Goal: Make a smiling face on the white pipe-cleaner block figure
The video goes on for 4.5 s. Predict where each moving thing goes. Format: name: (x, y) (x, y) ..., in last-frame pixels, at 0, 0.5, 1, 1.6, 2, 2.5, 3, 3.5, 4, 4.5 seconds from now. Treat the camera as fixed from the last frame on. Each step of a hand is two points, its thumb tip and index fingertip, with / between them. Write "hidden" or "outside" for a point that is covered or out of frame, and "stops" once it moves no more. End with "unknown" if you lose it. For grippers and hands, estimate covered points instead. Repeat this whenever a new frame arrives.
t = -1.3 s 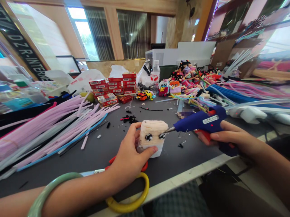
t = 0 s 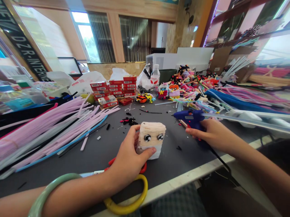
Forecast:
blue hot glue gun: (191, 118) (181, 120) (178, 118) stops
small black eyelash piece: (179, 148) (179, 148) (179, 148) hidden hidden hidden hidden hidden hidden (167, 127)
right hand: (183, 129)/(197, 137) (176, 129)/(186, 132) (185, 138)/(190, 142) (180, 148)/(176, 152) (181, 148)/(174, 151) (181, 136)/(173, 136) (176, 138)/(171, 140) (174, 137)/(172, 137) (173, 133)/(170, 135) (169, 128)/(167, 128)

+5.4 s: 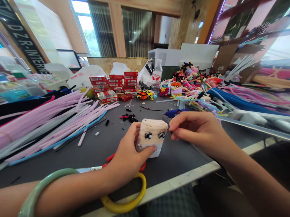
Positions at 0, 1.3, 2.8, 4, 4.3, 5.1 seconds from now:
small black eyelash piece: (169, 130) hidden hidden (163, 132) (163, 131) hidden
right hand: (175, 133)/(173, 134) (176, 134)/(173, 139) (170, 129)/(164, 140) (172, 126)/(160, 130) (171, 126)/(161, 131) (169, 125)/(161, 131)

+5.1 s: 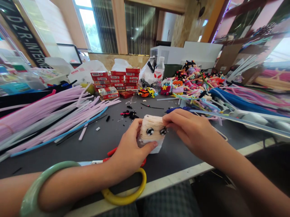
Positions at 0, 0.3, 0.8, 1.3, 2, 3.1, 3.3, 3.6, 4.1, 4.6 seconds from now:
right hand: (171, 121)/(163, 128) (173, 122)/(161, 127) (173, 121)/(158, 127) (171, 121)/(157, 127) (169, 120)/(170, 123) (169, 126)/(169, 127) (169, 128)/(168, 129) (172, 128)/(167, 130) (176, 129)/(173, 129) (177, 130)/(178, 129)

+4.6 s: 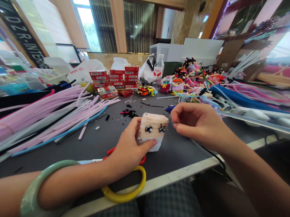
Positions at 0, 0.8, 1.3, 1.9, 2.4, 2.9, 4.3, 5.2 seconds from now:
right hand: (175, 128)/(177, 127) (171, 127)/(172, 128) (169, 124)/(166, 123) (169, 126)/(171, 125) (166, 126)/(167, 126) (168, 125)/(167, 126) (169, 122)/(165, 126) (174, 119)/(172, 123)

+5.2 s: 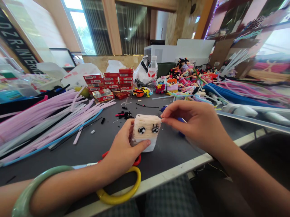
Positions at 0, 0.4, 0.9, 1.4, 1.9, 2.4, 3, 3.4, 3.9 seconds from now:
right hand: (165, 120)/(163, 123) (163, 122)/(168, 121) (158, 124)/(163, 124) (158, 123)/(162, 123) (157, 124)/(162, 123) (159, 124)/(164, 124) (157, 124)/(162, 125) (157, 122)/(159, 120) (159, 123)/(155, 124)

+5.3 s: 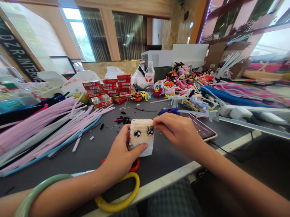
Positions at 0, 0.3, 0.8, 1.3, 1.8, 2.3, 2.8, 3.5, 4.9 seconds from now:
right hand: (157, 125)/(152, 129) (156, 126)/(152, 129) (182, 147)/(174, 142) (198, 126)/(191, 124) (202, 127)/(191, 125) (206, 156)/(185, 150) (147, 128)/(149, 128) (149, 126)/(147, 130) (147, 124)/(148, 129)

